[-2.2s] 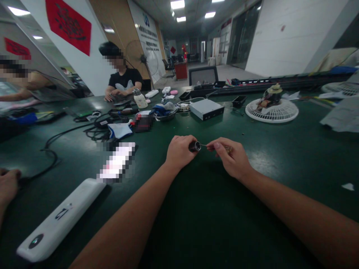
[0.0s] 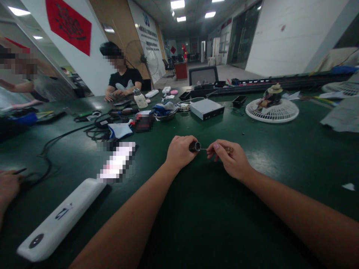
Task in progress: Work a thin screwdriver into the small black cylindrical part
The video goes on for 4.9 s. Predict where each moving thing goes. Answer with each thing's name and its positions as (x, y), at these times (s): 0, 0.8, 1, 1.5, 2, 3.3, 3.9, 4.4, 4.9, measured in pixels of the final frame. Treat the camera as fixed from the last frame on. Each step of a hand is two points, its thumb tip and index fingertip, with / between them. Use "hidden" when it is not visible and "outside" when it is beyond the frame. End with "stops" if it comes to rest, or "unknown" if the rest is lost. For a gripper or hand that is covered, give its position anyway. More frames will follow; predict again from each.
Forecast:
small black cylindrical part: (195, 146) (195, 147) (194, 146) (194, 147) (193, 145) (192, 144) (192, 145) (199, 151) (202, 154)
thin screwdriver: (215, 149) (216, 149) (216, 147) (216, 147) (215, 146) (219, 143) (213, 142) (219, 136) (221, 137)
left hand: (197, 149)/(197, 146) (197, 149)/(198, 146) (196, 149)/(197, 146) (197, 148)/(198, 145) (194, 146)/(197, 141) (196, 146)/(195, 140) (192, 146)/(193, 136) (199, 152)/(199, 148) (204, 156)/(208, 149)
right hand: (213, 145)/(207, 152) (213, 142)/(207, 150) (213, 144)/(205, 148) (212, 144)/(205, 149) (212, 144)/(205, 147) (210, 145)/(205, 143) (207, 158)/(208, 155) (209, 152)/(212, 149) (208, 153)/(212, 148)

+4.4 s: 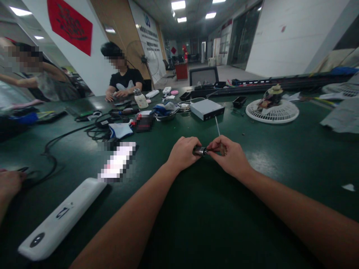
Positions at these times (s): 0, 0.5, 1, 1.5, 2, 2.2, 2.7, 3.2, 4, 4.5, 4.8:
thin screwdriver: (219, 137) (221, 138) (218, 141) (216, 148) (216, 151) (217, 148) (216, 148) (216, 148) (215, 153) stops
left hand: (199, 153)/(199, 149) (204, 156)/(208, 149) (196, 149)/(196, 144) (195, 148)/(195, 144) (195, 149)/(196, 145) (196, 149)/(196, 145) (195, 149)/(196, 146) stops
right hand: (209, 152)/(212, 149) (208, 153)/(212, 148) (216, 141)/(209, 136) (213, 145)/(207, 148) (211, 146)/(206, 154) (213, 144)/(208, 149) (213, 143)/(207, 148) (213, 143)/(208, 149) (210, 147)/(206, 156) (210, 147)/(206, 156) (209, 148)/(203, 152)

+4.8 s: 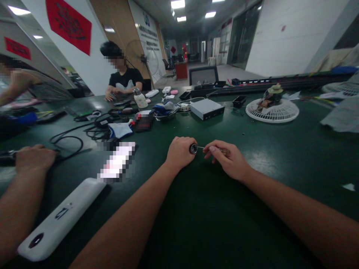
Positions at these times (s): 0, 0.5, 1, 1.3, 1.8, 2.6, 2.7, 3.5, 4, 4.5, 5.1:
thin screwdriver: (213, 150) (212, 152) (212, 152) (214, 150) (215, 150) (220, 142) (217, 143) (220, 138) (221, 135) stops
left hand: (193, 149)/(196, 148) (194, 149)/(196, 148) (195, 149)/(196, 148) (195, 149)/(196, 148) (194, 149)/(196, 148) (198, 148)/(196, 145) (199, 148)/(196, 145) (203, 147)/(196, 145) (205, 156)/(203, 150) stops
right hand: (209, 148)/(203, 152) (208, 149)/(202, 155) (206, 153)/(200, 155) (208, 148)/(204, 153) (210, 147)/(205, 154) (212, 147)/(209, 146) (211, 152)/(209, 151) (209, 153)/(212, 148) (207, 153)/(215, 147) (209, 151)/(214, 149) (206, 155)/(216, 150)

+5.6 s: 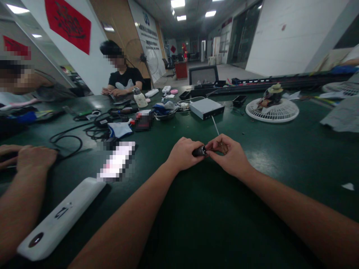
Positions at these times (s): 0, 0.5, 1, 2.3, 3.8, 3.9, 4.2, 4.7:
thin screwdriver: (219, 135) (218, 136) (221, 134) (218, 140) (215, 148) stops
left hand: (204, 156)/(203, 150) (203, 155)/(203, 148) (206, 157)/(205, 148) (205, 156)/(205, 148) (194, 147)/(195, 145) stops
right hand: (208, 153)/(215, 148) (208, 154)/(215, 151) (210, 151)/(218, 148) (208, 149)/(210, 147) (213, 144)/(206, 149) (212, 146)/(204, 151) stops

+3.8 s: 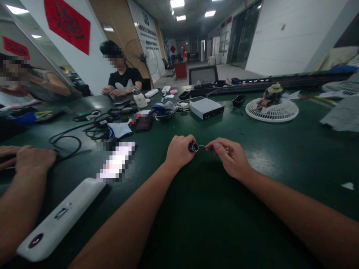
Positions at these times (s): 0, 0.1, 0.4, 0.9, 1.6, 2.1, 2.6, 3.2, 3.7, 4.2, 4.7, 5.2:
right hand: (213, 144)/(205, 149) (211, 146)/(204, 151) (213, 144)/(207, 152) (211, 145)/(204, 152) (210, 147)/(203, 150) (211, 146)/(204, 150) (211, 147)/(204, 153) (211, 146)/(205, 156) (210, 147)/(206, 157) (211, 146)/(206, 156) (210, 148)/(205, 157) (210, 149)/(205, 159)

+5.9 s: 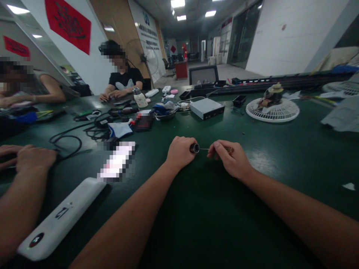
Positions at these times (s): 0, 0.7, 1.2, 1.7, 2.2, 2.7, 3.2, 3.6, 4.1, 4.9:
right hand: (213, 143)/(208, 154) (208, 151)/(202, 157) (207, 152)/(202, 157) (207, 152)/(203, 159) (208, 151)/(204, 159) (209, 149)/(205, 159) (210, 149)/(206, 159) (210, 150)/(206, 160) (210, 150)/(205, 160) (213, 145)/(209, 155)

